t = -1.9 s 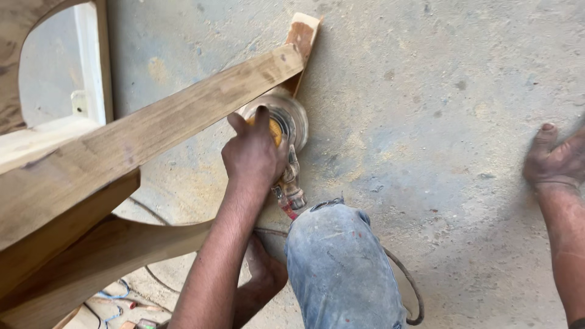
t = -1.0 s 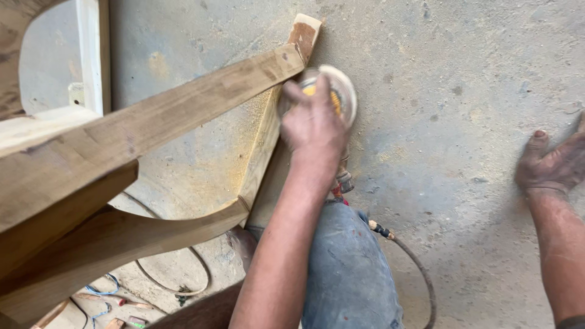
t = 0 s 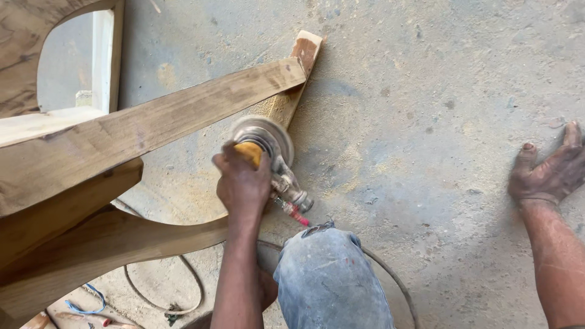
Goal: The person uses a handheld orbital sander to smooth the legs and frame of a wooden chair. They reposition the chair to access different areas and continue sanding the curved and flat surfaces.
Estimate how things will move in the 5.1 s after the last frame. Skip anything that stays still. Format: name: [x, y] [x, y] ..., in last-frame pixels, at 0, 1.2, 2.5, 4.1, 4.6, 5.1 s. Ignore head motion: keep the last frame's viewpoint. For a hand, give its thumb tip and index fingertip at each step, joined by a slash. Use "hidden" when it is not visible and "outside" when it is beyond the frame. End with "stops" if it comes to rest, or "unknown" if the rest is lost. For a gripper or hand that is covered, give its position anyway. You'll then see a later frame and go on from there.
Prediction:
yellow pneumatic orbital sander: [260, 153] [304, 120] [292, 122] [268, 152] [281, 125] [284, 132]
left hand: [270, 156]/[235, 142] [311, 132]/[280, 110] [295, 133]/[262, 108] [279, 160]/[243, 144] [284, 121]/[257, 110] [288, 127]/[258, 116]
right hand: [530, 150]/[572, 129] [547, 135]/outside [544, 134]/outside unknown

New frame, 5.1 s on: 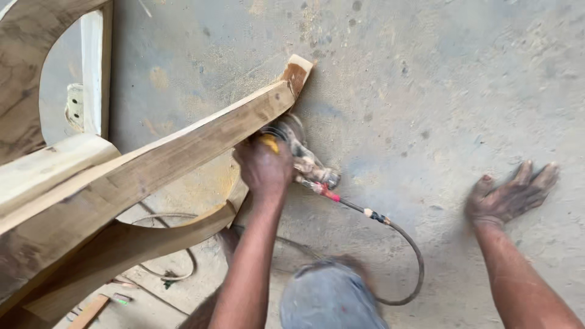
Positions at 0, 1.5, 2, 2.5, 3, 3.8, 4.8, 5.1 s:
yellow pneumatic orbital sander: [279, 143] [312, 164] [318, 183] [320, 172] [309, 162] [263, 130] [287, 116] [293, 112]
left hand: [283, 140]/[254, 127] [328, 168]/[297, 163] [337, 183]/[311, 177] [340, 186]/[311, 171] [316, 175]/[297, 157] [288, 163]/[238, 137] [290, 141]/[246, 117] [301, 144]/[254, 112]
right hand: [487, 174]/[527, 159] [453, 174]/[485, 149] [348, 217]/[335, 197] [346, 182]/[330, 153] [330, 179]/[303, 141] [265, 144]/[243, 125] [277, 131]/[253, 109] [286, 127]/[261, 106]

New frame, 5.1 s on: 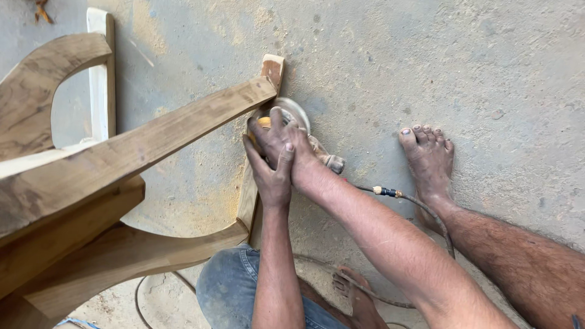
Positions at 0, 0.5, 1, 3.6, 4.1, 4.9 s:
yellow pneumatic orbital sander: [279, 126] [321, 88] [287, 131] hidden [343, 60] [318, 83]
left hand: [291, 147]/[244, 134] [289, 135]/[256, 126] [266, 161]/[247, 150] [295, 161]/[262, 147] [294, 159]/[261, 145] [298, 163]/[268, 155]
right hand: [276, 144]/[249, 128] [312, 107]/[328, 55] [298, 149]/[285, 105] unknown

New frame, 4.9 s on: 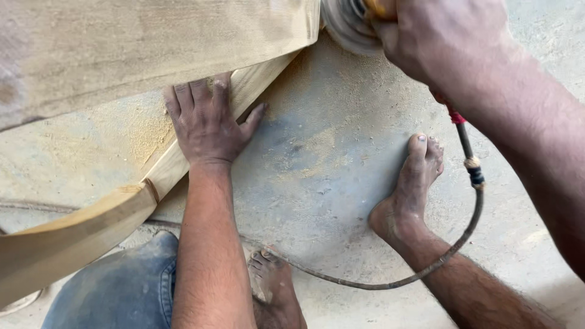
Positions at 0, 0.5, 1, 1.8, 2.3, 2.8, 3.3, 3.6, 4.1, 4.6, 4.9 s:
yellow pneumatic orbital sander: [366, 16] outside [359, 2] outside [341, 23] [347, 25] [348, 23] [351, 35] [356, 54] [310, 105] [268, 92]
left hand: [260, 109]/[222, 79] [262, 110]/[224, 72] [262, 107]/[224, 65] [262, 108]/[224, 66] [259, 108]/[220, 68] [263, 112]/[223, 67] [263, 114]/[221, 78] [264, 113]/[223, 71] [259, 105]/[220, 64] [221, 88]/[193, 57] [175, 88]/[136, 64]
right hand: [393, 43]/outside [423, 10]/outside [384, 10]/outside [412, 21]/[443, 20] [371, 18]/[379, 11] [357, 36]/outside [354, 38]/outside unknown

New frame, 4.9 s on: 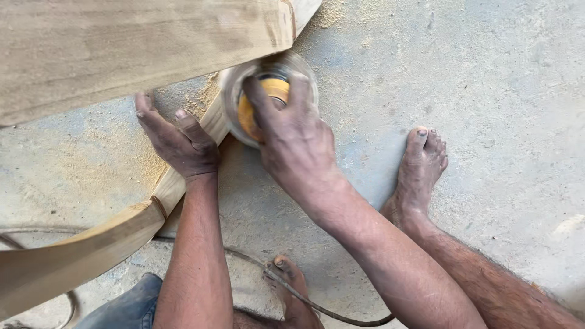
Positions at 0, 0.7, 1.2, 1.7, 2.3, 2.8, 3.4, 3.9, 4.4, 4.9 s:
yellow pneumatic orbital sander: [265, 102] [370, 77] [356, 56] [234, 106] [165, 141] [227, 50] [165, 155] [172, 158] [188, 103] [259, 61]
left hand: [179, 109]/[145, 91] [198, 87]/[154, 66] [233, 85]/[187, 68] [243, 150]/[190, 150] [177, 198]/[181, 191] [208, 149]/[194, 138] [171, 189]/[162, 165] [184, 186]/[168, 162] [244, 104]/[183, 100] [188, 108]/[145, 97]
right hand: [271, 118]/[250, 79] [358, 100]/[390, 40] [354, 78]/[392, 4] [255, 121]/[223, 74] [186, 147]/[141, 132] [245, 64]/outside [185, 141]/[149, 128] [198, 151]/[164, 139] [213, 94]/[189, 50] [267, 94]/outside

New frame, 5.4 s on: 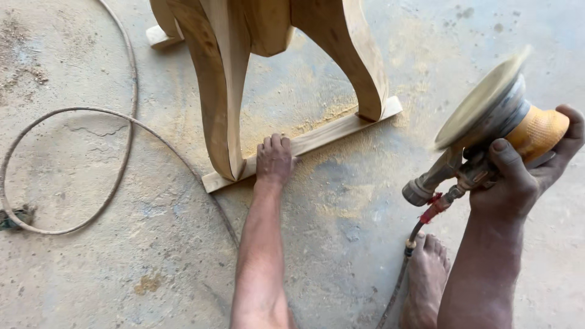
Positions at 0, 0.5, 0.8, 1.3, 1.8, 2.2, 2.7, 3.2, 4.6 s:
yellow pneumatic orbital sander: [503, 123] [538, 127] [537, 141] [570, 146] [580, 124] [558, 121] [528, 114] [581, 113] [452, 111]
wooden chair frame with curved legs: [272, 46] [269, 52] [235, 42] outside outside outside outside outside outside
left hand: [296, 160]/[285, 145] [304, 178]/[291, 161] [291, 201]/[273, 179] [236, 91]/[193, 76] outside outside outside outside [148, 277]/[95, 246]
right hand: [491, 149]/[551, 122] [457, 205]/[454, 198] [415, 235]/[426, 229] [545, 192]/[530, 158] outside [579, 149]/[577, 112] [545, 137]/outside [579, 158]/outside [467, 134]/[514, 69]

